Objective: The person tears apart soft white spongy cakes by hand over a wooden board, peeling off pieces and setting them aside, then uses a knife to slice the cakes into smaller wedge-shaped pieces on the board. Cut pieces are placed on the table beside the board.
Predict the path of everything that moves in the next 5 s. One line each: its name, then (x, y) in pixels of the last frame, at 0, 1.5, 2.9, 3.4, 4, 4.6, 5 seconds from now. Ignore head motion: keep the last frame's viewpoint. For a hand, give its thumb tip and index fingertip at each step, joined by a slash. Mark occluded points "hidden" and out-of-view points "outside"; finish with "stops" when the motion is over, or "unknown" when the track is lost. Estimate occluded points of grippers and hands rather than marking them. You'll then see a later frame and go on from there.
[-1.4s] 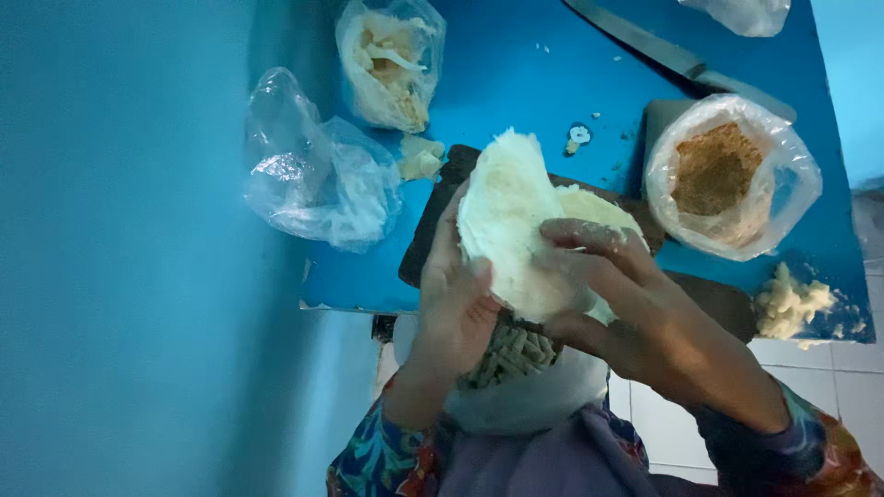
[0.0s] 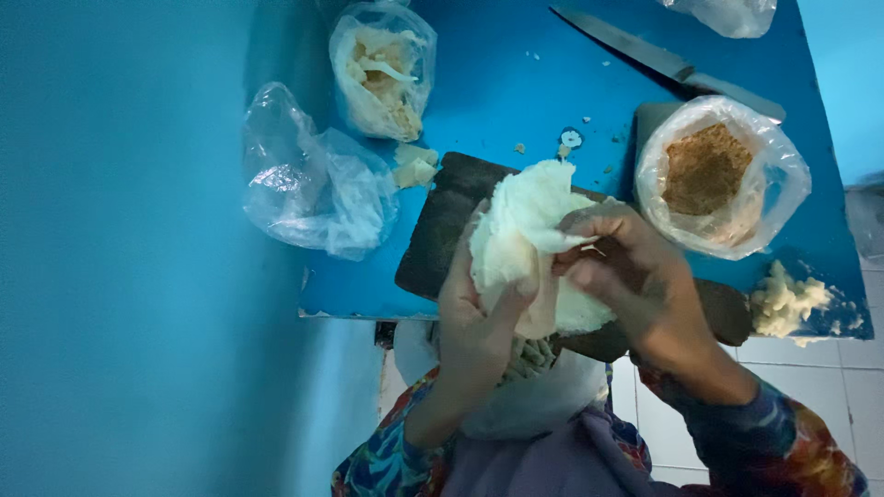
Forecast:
stack of thin white round cakes: (517, 248) (556, 280) (233, 195) (285, 193) (309, 195) (314, 201) (304, 198)
thin white round cake sheet: hidden (602, 268) (552, 201) (555, 211) (565, 201) stops
left hand: (515, 276)/(499, 220) (536, 297)/(537, 272) (164, 234)/(201, 173) (210, 222)/(250, 170) (236, 224)/(275, 171) (244, 229)/(279, 180) (235, 227)/(275, 178)
right hand: (569, 281)/(571, 245) (626, 260)/(617, 246) (604, 142)/(599, 125) (617, 200)/(617, 153) (530, 289)/(523, 219) (541, 306)/(499, 232) (555, 310)/(530, 229)

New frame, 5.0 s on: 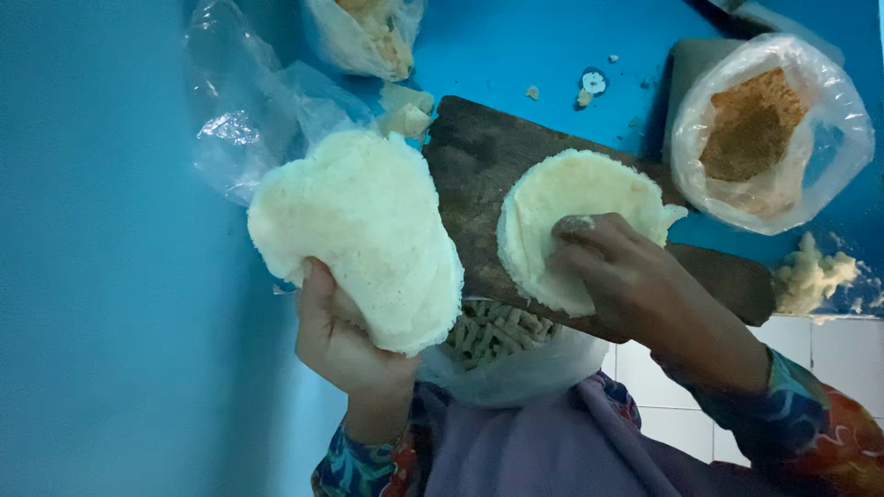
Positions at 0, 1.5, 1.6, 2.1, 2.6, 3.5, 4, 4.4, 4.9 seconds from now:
stack of thin white round cakes: (359, 235) (399, 217) (398, 217) (462, 201) (541, 195) (545, 217) (557, 244) (392, 241) (341, 252)
thin white round cake sheet: (583, 229) (587, 223) (588, 225) (615, 272) stops
thin white round cake sheet: hidden hidden hidden hidden hidden (590, 220) (628, 230) (758, 225) (582, 239)
left hand: (308, 269)/(329, 213) (344, 241)/(359, 187) (344, 243)/(356, 191) (416, 221)/(432, 181) (486, 220)/(516, 157) (538, 242)/(540, 204) (528, 250)/(520, 207) (342, 289)/(337, 224) (298, 295)/(296, 237)
right hand: (566, 321)/(551, 259) (546, 305)/(498, 251) (558, 319)/(503, 271) (560, 288)/(563, 231) (568, 291)/(566, 234) (600, 242)/(610, 229) (631, 206)/(631, 177) (803, 174)/(793, 131) (642, 189)/(628, 179)

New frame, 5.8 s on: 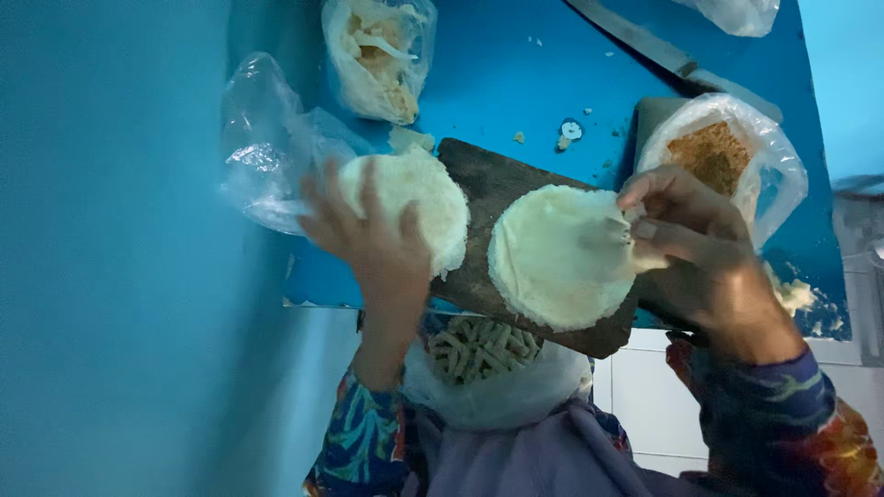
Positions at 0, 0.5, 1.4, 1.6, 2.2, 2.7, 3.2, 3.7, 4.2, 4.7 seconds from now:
thin white round cake sheet: (564, 255) (604, 210) (628, 229) (620, 230) (588, 265) (575, 268) (573, 264) (573, 258) (571, 255) (568, 248)
left hand: (409, 203)/(372, 165) (569, 189)/(569, 203) (543, 232)/(542, 216) (537, 232)/(548, 194) (534, 243)/(530, 222) (527, 244)/(521, 227) (520, 240)/(518, 218) (522, 234)/(519, 204) (483, 222)/(478, 186) (391, 215)/(328, 187)
right hand: (648, 235)/(631, 207) (650, 190)/(629, 133) (684, 193)/(670, 156) (680, 197)/(662, 158) (629, 243)/(626, 230) (621, 249)/(624, 240) (627, 254)/(631, 246) (631, 255)/(639, 245) (638, 273)/(645, 238) (577, 304)/(563, 250)

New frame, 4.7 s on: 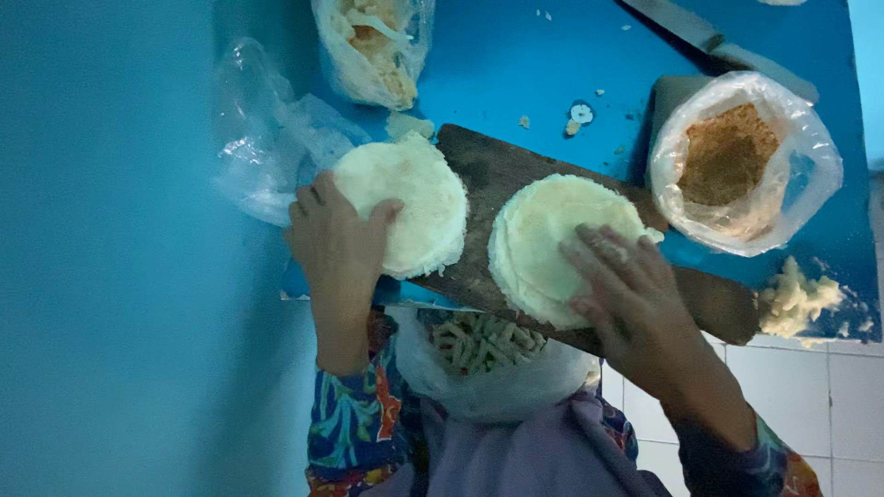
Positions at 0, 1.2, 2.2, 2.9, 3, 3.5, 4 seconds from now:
stack of thin white round cakes: (398, 206) (391, 207) (397, 207) (485, 214) (510, 299) (575, 239) (476, 246)
left hand: (391, 205)/(325, 177) (518, 283)/(522, 278) (393, 220)/(371, 204) (439, 249)/(437, 239) (475, 260)/(465, 238) (509, 285)/(511, 252) (483, 279)/(483, 249)
right hand: (579, 302)/(566, 246) (611, 289)/(602, 266) (601, 324)/(582, 299) (510, 304)/(566, 181) (519, 288)/(529, 210) (613, 201)/(610, 162) (527, 307)/(542, 276)

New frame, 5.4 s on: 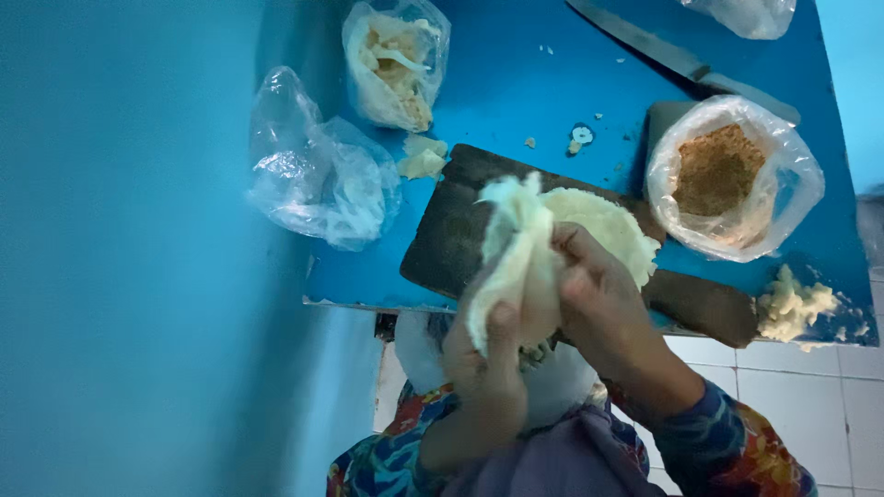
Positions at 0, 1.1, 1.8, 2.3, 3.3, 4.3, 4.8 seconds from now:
stack of thin white round cakes: (508, 260) (438, 388) (510, 372) (493, 303) (554, 236) (524, 235) (360, 283)
thin white round cake sheet: (543, 276) (580, 254) (581, 252) (597, 246) stops
thin white round cake sheet: hidden hidden hidden hidden hidden (577, 247) (756, 249)
left hand: (497, 308)/(503, 270) (470, 315)/(479, 273) (532, 319)/(519, 294) (430, 258)/(466, 273) (516, 267)/(534, 260) (509, 275)/(519, 252) (295, 289)/(331, 241)
right hand: (563, 264)/(531, 239) (629, 221)/(609, 213) (631, 251)/(632, 220) (554, 275)/(534, 227) (592, 237)/(624, 175) (606, 230)/(575, 213) (777, 221)/(761, 227)

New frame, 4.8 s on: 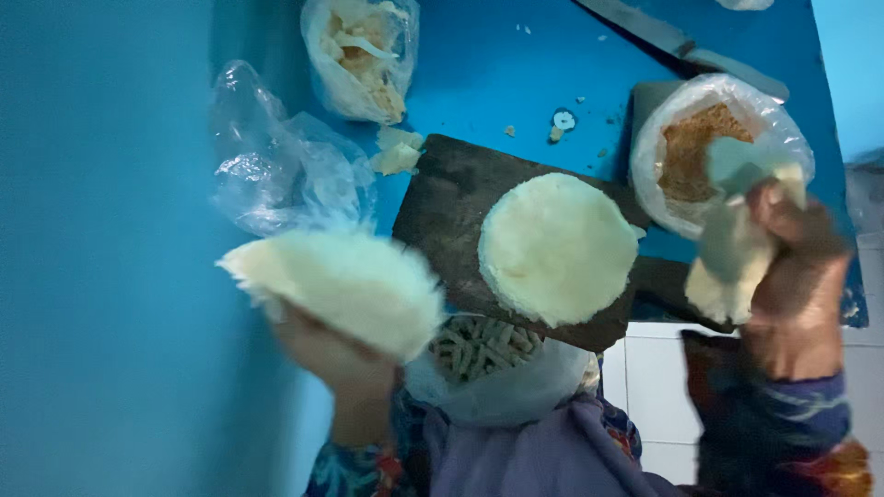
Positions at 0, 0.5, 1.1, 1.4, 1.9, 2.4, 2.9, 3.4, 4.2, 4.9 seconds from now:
stack of thin white round cakes: (338, 287) (445, 336) (499, 354) (492, 346) (497, 218) (501, 229) (514, 239) (489, 245) (504, 259) (447, 344)
thin white round cake sheet: (740, 235) (552, 247) (561, 250) (557, 250) (568, 233) (568, 233) (568, 233) (568, 233) hidden hidden
thin white round cake sheet: hidden hidden hidden hidden hidden hidden hidden (531, 247) (587, 244) (565, 240)
left hand: (269, 299)/(305, 245) (450, 284)/(456, 257) (526, 324)/(525, 294) (501, 311)/(503, 293) (455, 241)/(496, 228) (499, 257)/(506, 250) (501, 266)/(512, 244) (483, 251)/(483, 226) (482, 281)/(480, 248) (445, 296)/(450, 253)
right hand: (761, 206)/(746, 212) (586, 214)/(574, 221) (601, 238)/(594, 228) (616, 231)/(628, 201) (508, 313)/(519, 263) (530, 275)/(539, 251) (560, 250)/(551, 248) (564, 256)/(561, 223) (599, 219)/(601, 197) (624, 190)/(610, 181)

